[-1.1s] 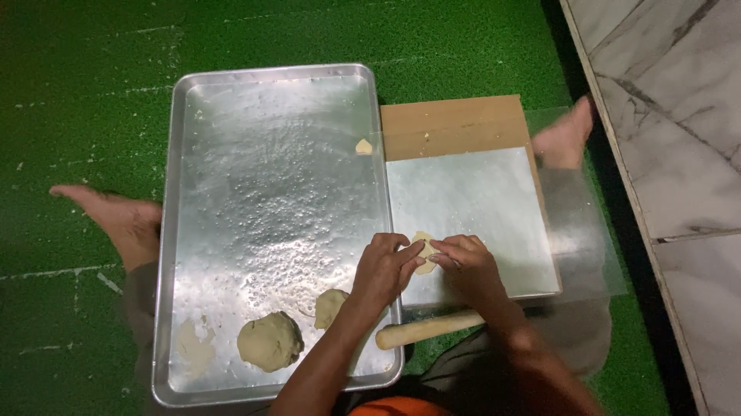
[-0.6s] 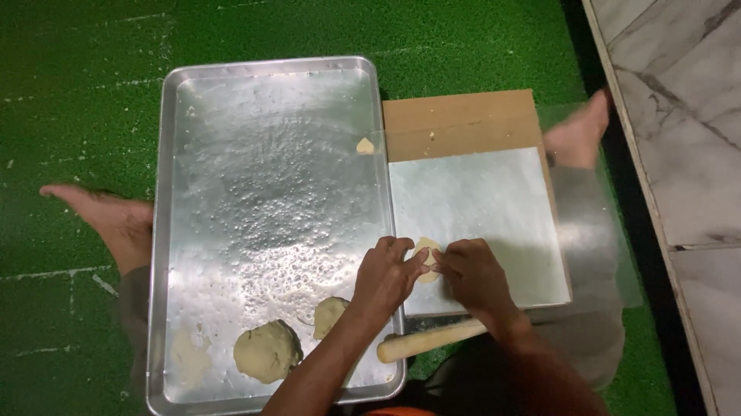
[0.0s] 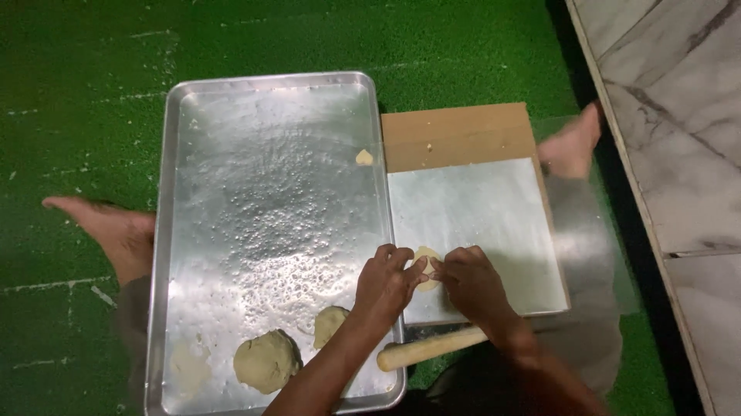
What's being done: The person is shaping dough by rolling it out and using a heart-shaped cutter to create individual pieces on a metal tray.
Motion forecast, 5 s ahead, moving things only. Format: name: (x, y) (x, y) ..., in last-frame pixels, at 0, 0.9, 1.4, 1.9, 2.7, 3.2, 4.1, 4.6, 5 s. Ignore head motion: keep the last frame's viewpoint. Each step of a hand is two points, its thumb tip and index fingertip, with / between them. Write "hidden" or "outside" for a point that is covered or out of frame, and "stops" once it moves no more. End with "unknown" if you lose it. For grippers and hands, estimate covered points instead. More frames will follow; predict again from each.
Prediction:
heart-shaped metal cutter: (427, 269) (426, 275) (424, 267) (423, 269) (425, 293) (423, 303) (430, 322) stops
flat rolled dough sheet: (427, 273) (426, 285) (423, 279) (421, 280) (423, 303) (422, 307) (425, 322) stops
left hand: (425, 275)/(424, 264) (420, 263)/(424, 270) (418, 261)/(421, 271) (417, 264)/(421, 266) (416, 315)/(420, 317) (414, 316)/(417, 306) (418, 297)/(412, 267) (418, 294)/(413, 261) (419, 293)/(412, 259)
right hand: (437, 271)/(441, 276) (432, 283)/(437, 245) (428, 278)/(429, 259) (431, 277)/(427, 264) (435, 306)/(429, 307) (439, 311)/(435, 311) (428, 291)/(431, 264) (428, 292)/(429, 267) (425, 284)/(424, 261)

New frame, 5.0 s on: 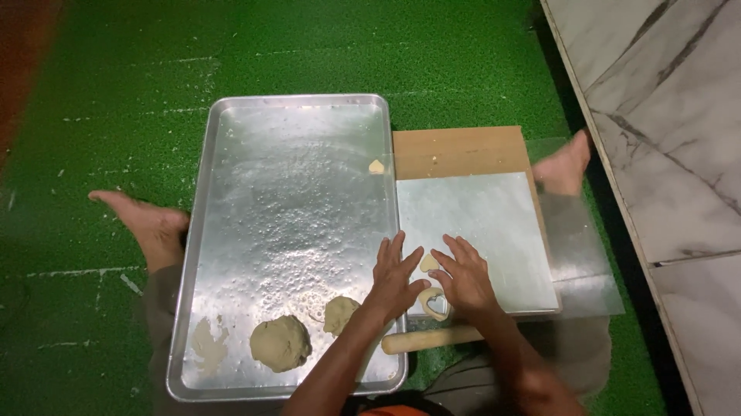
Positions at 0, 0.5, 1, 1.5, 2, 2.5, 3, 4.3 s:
heart-shaped dough piece: (428, 263) (428, 263) (428, 263) (428, 263) (428, 263) (426, 268) (425, 265) (355, 197)
left hand: (427, 279)/(421, 249) (427, 280)/(420, 250) (426, 281)/(420, 249) (427, 281)/(420, 249) (428, 282)/(420, 249) (427, 277)/(428, 261) (425, 272)/(426, 265) (351, 204)/(352, 192)
right hand: (432, 274)/(431, 253) (434, 272)/(431, 255) (431, 277)/(430, 256) (428, 277)/(430, 253) (429, 278)/(429, 257) (433, 265)/(427, 262) (433, 259)/(427, 263) (464, 281)/(463, 268)

